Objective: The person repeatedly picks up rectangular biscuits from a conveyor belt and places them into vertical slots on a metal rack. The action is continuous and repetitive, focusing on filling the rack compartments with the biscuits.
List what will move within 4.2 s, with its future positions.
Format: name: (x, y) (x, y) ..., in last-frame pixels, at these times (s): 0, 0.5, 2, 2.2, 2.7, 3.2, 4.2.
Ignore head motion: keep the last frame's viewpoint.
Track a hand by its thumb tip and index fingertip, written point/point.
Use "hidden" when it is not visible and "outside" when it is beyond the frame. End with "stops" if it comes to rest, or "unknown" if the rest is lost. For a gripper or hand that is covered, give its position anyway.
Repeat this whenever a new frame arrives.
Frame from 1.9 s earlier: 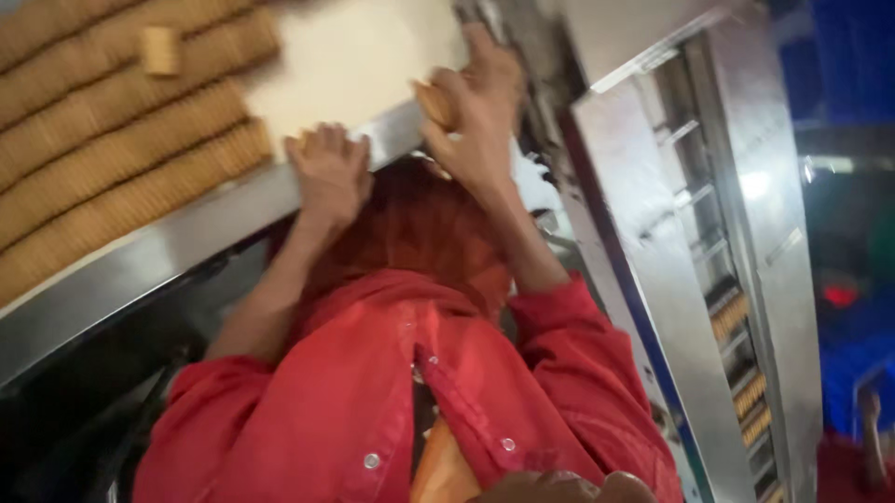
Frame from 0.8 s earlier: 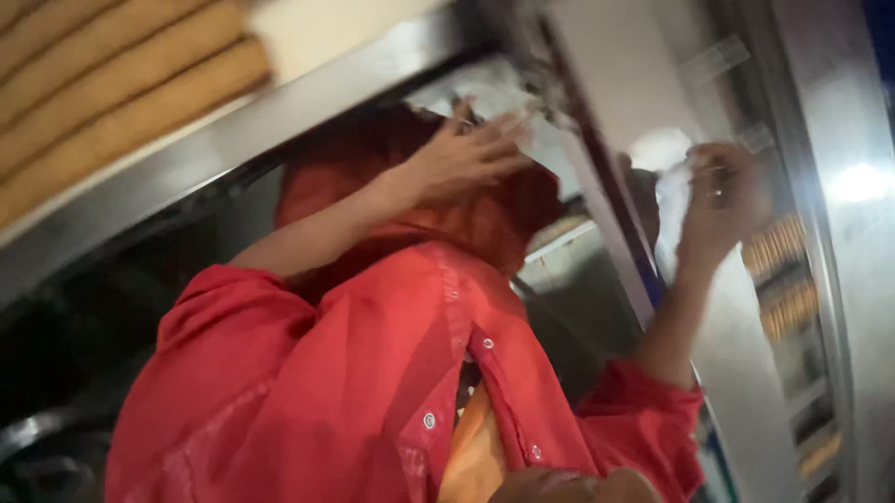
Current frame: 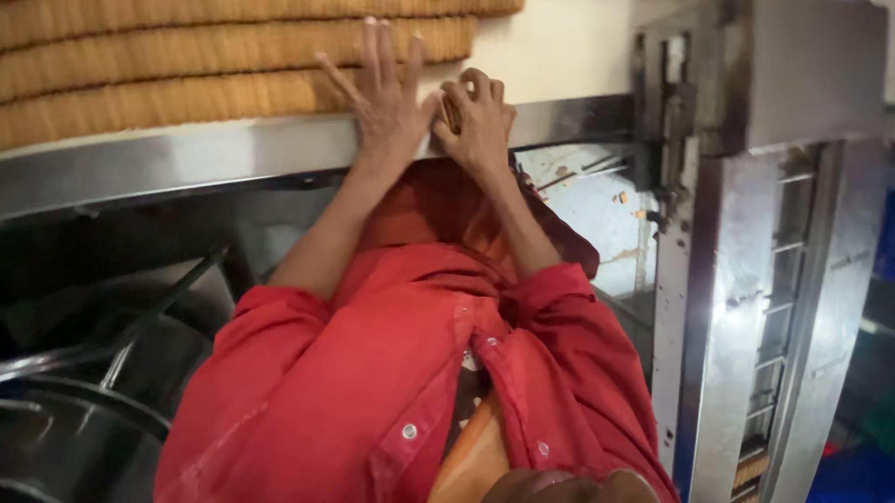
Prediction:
stack of biscuits: (454, 106) (836, 262) hidden hidden hidden hidden hidden
stack of biscuits: hidden hidden (685, 184) (792, 291) (827, 344) (827, 344) hidden
stack of biscuits: hidden hidden (476, 102) (731, 165) (844, 261) (844, 261) hidden
stack of biscuits: hidden hidden hidden hidden hidden outside (753, 358)
left hand: (435, 90)/(416, 42) (398, 123)/(397, 105) (494, 118)/(501, 100) (699, 235)/(717, 229) (772, 294)/(789, 299) (385, 12)/outside (476, 41)/(492, 16)
right hand: (439, 127)/(445, 90) (812, 257)/(834, 241) (644, 187)/(679, 163) (751, 285)/(784, 267) (855, 322)/(881, 312) outside (746, 355)/(768, 341)

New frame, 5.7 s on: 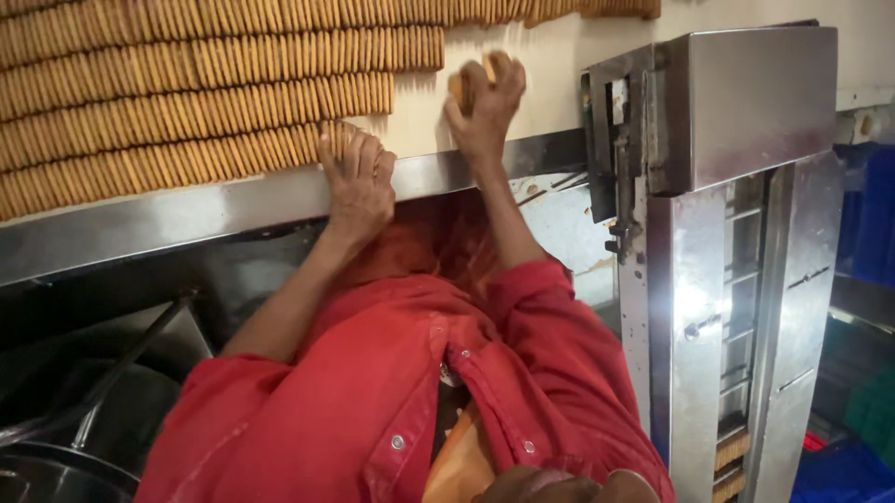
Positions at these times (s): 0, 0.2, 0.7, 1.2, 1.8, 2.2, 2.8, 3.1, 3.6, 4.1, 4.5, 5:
stack of biscuits: (474, 81) (485, 91) (768, 363) (779, 401) (779, 401) hidden hidden hidden hidden hidden hidden hidden
stack of biscuits: (340, 140) (353, 158) (586, 216) (809, 347) (766, 467) hidden hidden hidden hidden hidden hidden hidden
stack of biscuits: hidden hidden hidden hidden hidden (430, 61) (492, 141) (780, 324) (818, 395) (818, 395) hidden hidden
stack of biscuits: hidden hidden hidden hidden hidden (307, 116) (345, 122) (654, 186) (821, 325) (821, 325) hidden hidden
stack of biscuits: hidden hidden hidden hidden hidden hidden hidden hidden hidden hidden (464, 18) (651, 134)
stack of biscuits: hidden hidden hidden hidden hidden hidden hidden hidden hidden hidden (350, 54) (510, 46)
left hand: (384, 177)/(387, 155) (387, 185)/(390, 163) (554, 221)/(566, 202) (751, 390)/(756, 386) (422, 122)/(387, 73) (360, 136)/(356, 116) (381, 151)/(380, 127) (637, 232)/(669, 226) (771, 364)/(786, 367) (375, 44)/outside (392, 84)/(389, 65) (542, 87)/(554, 57)
right hand: (449, 102)/(464, 71) (460, 104)/(480, 77) (757, 349)/(789, 339) (838, 420)/(831, 403) (671, 253)/(679, 252) (392, 92)/(421, 46) (472, 153)/(487, 121) (756, 323)/(788, 302) (860, 393)/(894, 386) (503, 133)/(521, 90) (443, 32)/(459, 0) (628, 143)/(640, 116)

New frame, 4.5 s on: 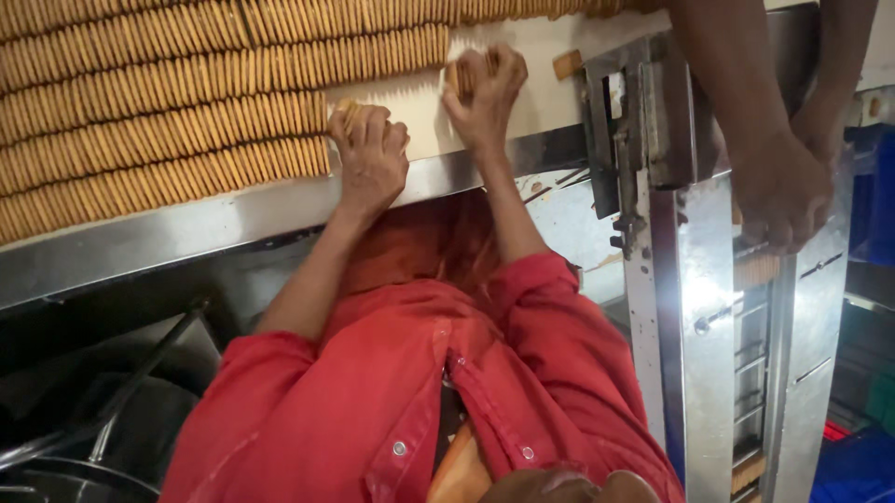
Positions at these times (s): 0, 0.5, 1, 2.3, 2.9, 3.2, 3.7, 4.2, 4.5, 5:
stack of biscuits: (470, 75) (666, 194) (771, 325) hidden hidden hidden hidden hidden hidden hidden
stack of biscuits: (358, 119) (519, 119) (776, 242) hidden hidden hidden hidden hidden hidden hidden
stack of biscuits: hidden hidden hidden (837, 413) (855, 478) (855, 478) hidden hidden hidden hidden
stack of biscuits: hidden hidden hidden (405, 183) (780, 349) (783, 407) (783, 407) hidden hidden hidden
stack of biscuits: hidden hidden hidden hidden hidden hidden hidden outside (455, 32) (771, 248)
stack of biscuits: hidden hidden hidden hidden hidden hidden hidden (293, 107) (281, 124) (696, 134)
left hand: (400, 144)/(397, 127) (552, 154)/(565, 128) (733, 301)/(748, 304) (432, 200)/(430, 187) (770, 405)/(781, 409) (669, 384)/(712, 382) (326, 94)/(319, 37) (343, 128)/(334, 113) (332, 149)/(331, 128) (660, 189)/(688, 190)
right hand: (449, 89)/(465, 60) (641, 202)/(653, 178) (770, 322)/(788, 301) (779, 380)/(813, 369) (830, 425)/outside (850, 425)/(875, 421) (482, 94)/(508, 51) (427, 36)/outside (432, 48)/(446, 15) (740, 255)/(772, 236)

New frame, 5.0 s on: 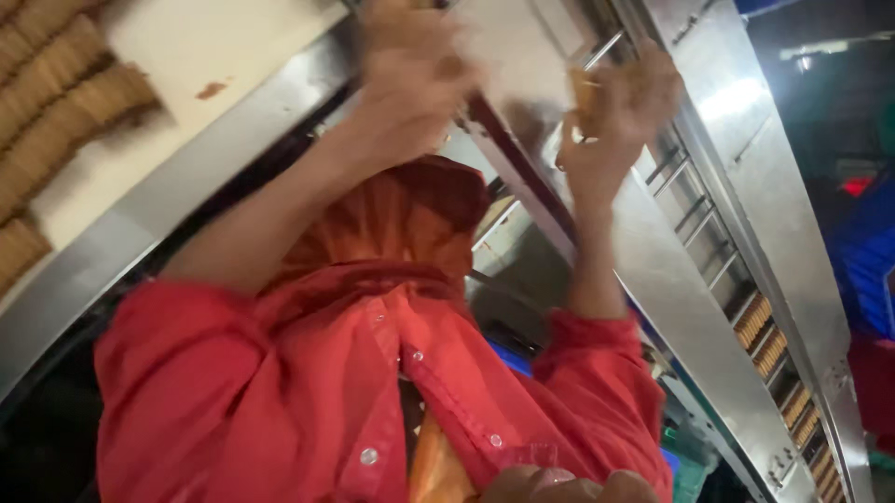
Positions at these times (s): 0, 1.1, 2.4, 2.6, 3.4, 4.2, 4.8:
stack of biscuits: (597, 95) (630, 287) hidden hidden hidden hidden hidden
stack of biscuits: (399, 21) (616, 235) hidden hidden hidden hidden hidden
stack of biscuits: hidden (131, 61) (704, 237) (707, 255) (776, 306) hidden hidden
stack of biscuits: hidden outside (695, 201) (695, 201) (695, 201) hidden hidden
single biscuit: hidden hidden (669, 220) (694, 232) (779, 333) hidden hidden
left hand: (448, 90)/(471, 78) (22, 148)/outside unknown
right hand: (581, 115)/(596, 81) (132, 108)/(82, 51) (721, 192)/(736, 182) (687, 243)/(715, 213) (784, 344)/(794, 331) (460, 145)/(458, 131) (205, 60)/(201, 25)

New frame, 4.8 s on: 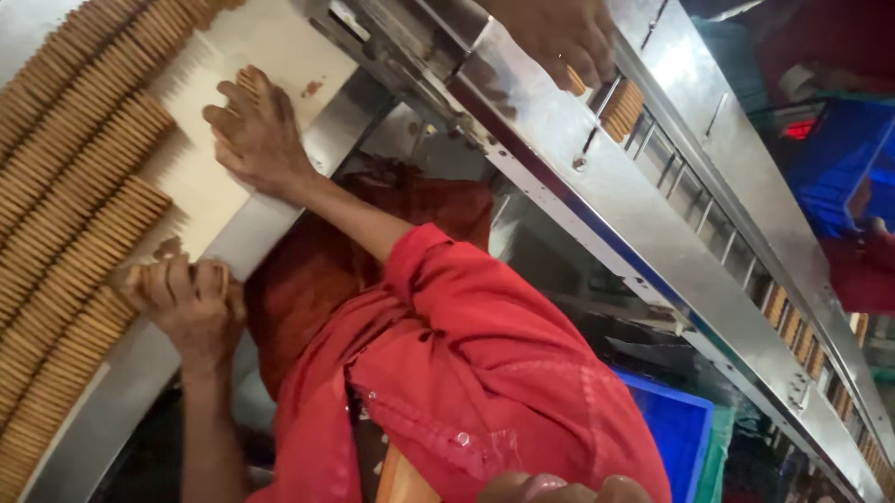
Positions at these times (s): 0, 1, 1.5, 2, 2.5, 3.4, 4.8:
stack of biscuits: (245, 98) (613, 187) (616, 298) hidden hidden hidden hidden
stack of biscuits: (175, 284) (565, 112) (588, 248) hidden hidden hidden hidden
stack of biscuits: hidden hidden (89, 215) (189, 213) (657, 203) hidden hidden
stack of biscuits: hidden hidden hidden (56, 317) (614, 143) hidden hidden
stack of biscuits: hidden hidden hidden hidden hidden (89, 114) (629, 238)
stack of biscuits: hidden hidden hidden hidden hidden (18, 275) (590, 185)
left hand: (222, 270)/(210, 268) (558, 190)/(585, 179) (116, 275)/(28, 259) (126, 305)/(103, 292) (621, 204)/(639, 199) (94, 241)/(66, 214) (308, 197)/(288, 136)
right hand: (220, 142)/(210, 113) (603, 192)/(601, 165) (159, 247)/(125, 208) (182, 238)/(166, 202) (639, 210)/(674, 165) (127, 163)/(70, 100) (362, 190)/(353, 176)

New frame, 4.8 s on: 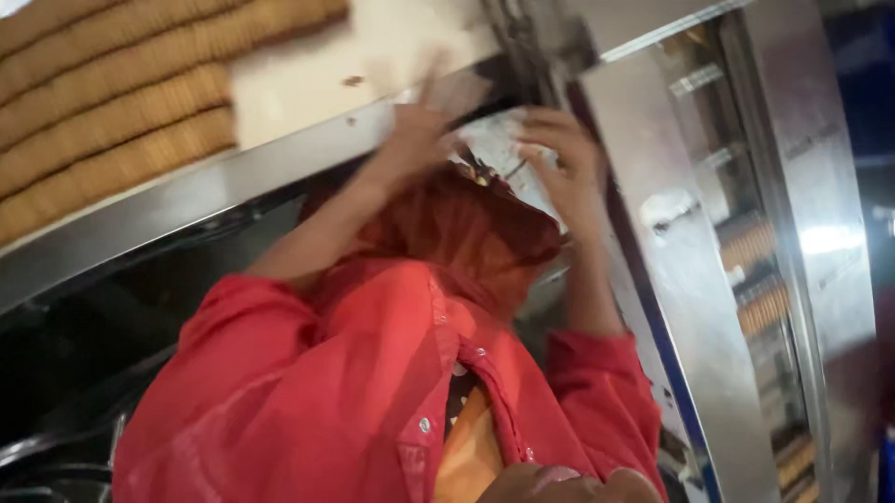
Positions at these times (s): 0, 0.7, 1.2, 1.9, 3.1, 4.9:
stack of biscuits: hidden (461, 81) (753, 289) (749, 370) hidden hidden
stack of biscuits: hidden (226, 137) (702, 108) hidden hidden hidden
left hand: (466, 145)/(485, 86) (288, 157)/(275, 139) (664, 175)/(695, 178) (502, 82)/(479, 50) (657, 195)/(677, 192) unknown
right hand: (528, 159)/(527, 144) (456, 96)/(468, 74) (728, 294)/(747, 266) (720, 218)/(721, 210) (707, 206)/(723, 178) (837, 382)/(841, 387)

